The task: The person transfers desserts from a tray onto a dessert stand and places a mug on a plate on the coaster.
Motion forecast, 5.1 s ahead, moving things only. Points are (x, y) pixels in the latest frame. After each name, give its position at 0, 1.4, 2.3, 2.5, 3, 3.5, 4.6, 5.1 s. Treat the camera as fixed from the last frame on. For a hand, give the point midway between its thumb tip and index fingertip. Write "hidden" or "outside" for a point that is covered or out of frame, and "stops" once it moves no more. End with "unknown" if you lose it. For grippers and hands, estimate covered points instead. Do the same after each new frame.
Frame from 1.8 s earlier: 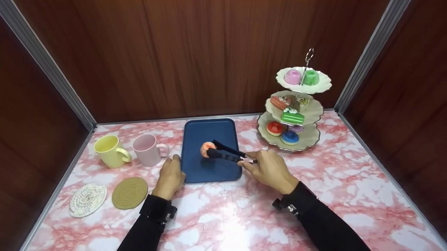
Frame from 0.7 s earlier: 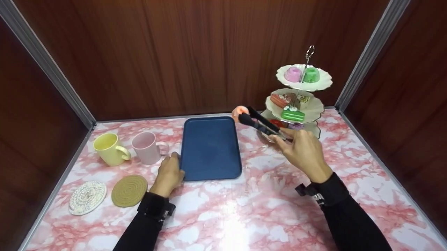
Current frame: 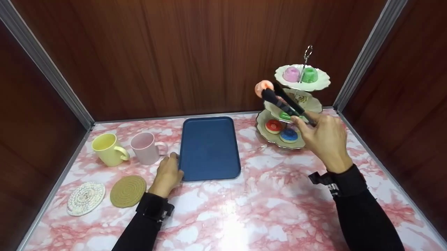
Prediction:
orange cake: (264, 89) (303, 76) (300, 82) stops
black tongs: (287, 104) (322, 92) (320, 92) (319, 92) (314, 92) (303, 98) (266, 121) (254, 128)
right hand: (300, 114) (336, 101) (335, 102) (332, 106) (330, 105) (317, 112) (281, 130) (269, 137)

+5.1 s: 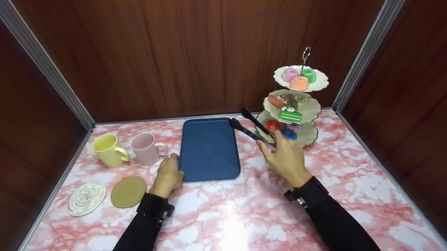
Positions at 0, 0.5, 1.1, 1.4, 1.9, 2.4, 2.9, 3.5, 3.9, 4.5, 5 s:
black tongs: (253, 128) (243, 134) (232, 142) (228, 145) (224, 147) stops
left hand: (183, 162) (183, 162) (183, 162) (183, 162) (183, 162) (183, 162) (183, 162) (183, 162) (183, 162) (183, 163) (167, 168)
right hand: (268, 138) (259, 141) (247, 147) (242, 150) (238, 153) (237, 152) (240, 153) (237, 152) stops

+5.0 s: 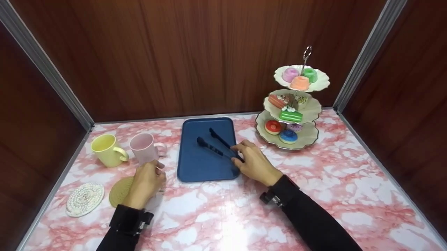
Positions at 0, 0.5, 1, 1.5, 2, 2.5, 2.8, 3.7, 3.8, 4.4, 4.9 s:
tan woven coaster: (126, 192) (126, 192) (129, 192) (135, 193) (148, 194) (162, 198) (172, 199) (196, 199) (199, 200) (216, 197) (230, 196)
left hand: (166, 168) (144, 172) (135, 179) (140, 180) (153, 182) (166, 184) (175, 186) (194, 193) (198, 194) (214, 195) (225, 195)
right hand: (235, 152) (229, 155) (219, 162) (211, 170) (204, 179) (198, 188) (196, 193) (209, 199) (212, 199) (228, 195) (241, 193)

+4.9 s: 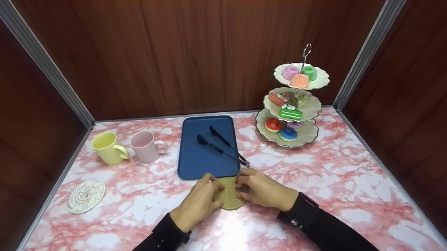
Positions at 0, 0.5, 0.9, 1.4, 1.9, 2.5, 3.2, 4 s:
tan woven coaster: (230, 193) (243, 190) (254, 187) (264, 180) (276, 171) (292, 164) (310, 159) (317, 159)
left hand: (225, 192) (240, 194) (251, 193) (261, 189) (274, 186) (272, 186) (266, 183) (252, 177)
right hand: (241, 190) (253, 189) (262, 186) (271, 179) (283, 170) (298, 163) (315, 157) (317, 153)

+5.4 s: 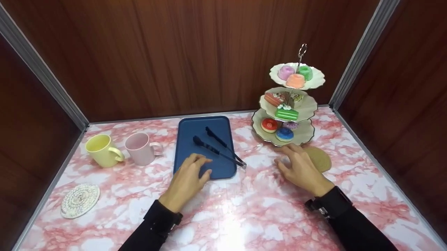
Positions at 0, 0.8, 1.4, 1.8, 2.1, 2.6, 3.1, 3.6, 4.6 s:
pink mug: (140, 149) (140, 149) (140, 149) (140, 149) (140, 148) (142, 148) (142, 149) (143, 150) (155, 146)
left hand: (214, 163) (163, 139) (146, 141) (140, 141) (140, 140) (145, 143) (146, 145) (147, 147) (160, 143)
right hand: (278, 154) (261, 158) (247, 159) (240, 158) (236, 157) (229, 155) (222, 154) (218, 153) (209, 150)

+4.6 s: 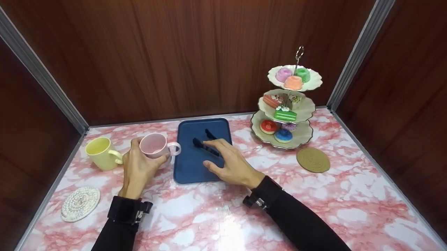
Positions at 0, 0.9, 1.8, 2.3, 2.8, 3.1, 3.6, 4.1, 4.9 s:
pink mug: (155, 148) (171, 150) (183, 153) (188, 156) (195, 157) (199, 158) (212, 157) (231, 155) (259, 150)
left hand: (160, 146) (177, 147) (189, 151) (195, 154) (201, 155) (203, 155) (202, 156) (196, 159) (179, 163)
right hand: (209, 151) (201, 151) (203, 155) (211, 158) (217, 160) (219, 160) (232, 157) (253, 155) (281, 152)

